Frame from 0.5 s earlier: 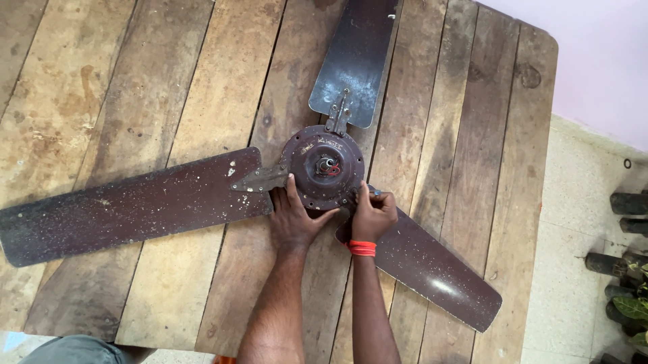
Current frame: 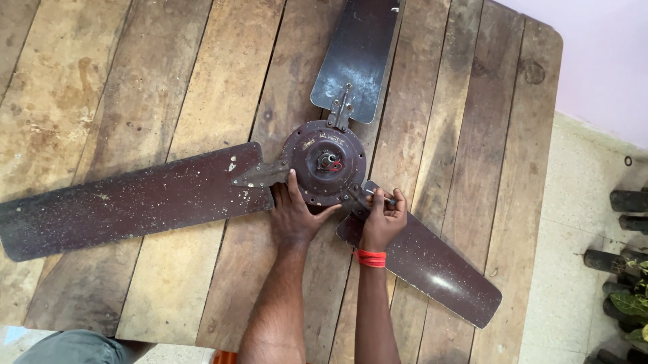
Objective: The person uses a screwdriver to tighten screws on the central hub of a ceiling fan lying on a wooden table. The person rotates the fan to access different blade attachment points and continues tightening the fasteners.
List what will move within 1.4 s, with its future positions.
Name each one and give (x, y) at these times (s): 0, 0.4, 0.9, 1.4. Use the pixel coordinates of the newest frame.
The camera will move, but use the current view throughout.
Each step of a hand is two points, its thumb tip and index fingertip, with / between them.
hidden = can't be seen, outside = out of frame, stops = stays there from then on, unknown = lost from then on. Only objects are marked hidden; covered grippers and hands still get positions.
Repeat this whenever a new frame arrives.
small screwdriver: (382, 199) (377, 194) (375, 183) (377, 187)
right hand: (379, 191)/(393, 185) (372, 191)/(387, 182) (367, 182)/(381, 174) (370, 180)/(375, 183)

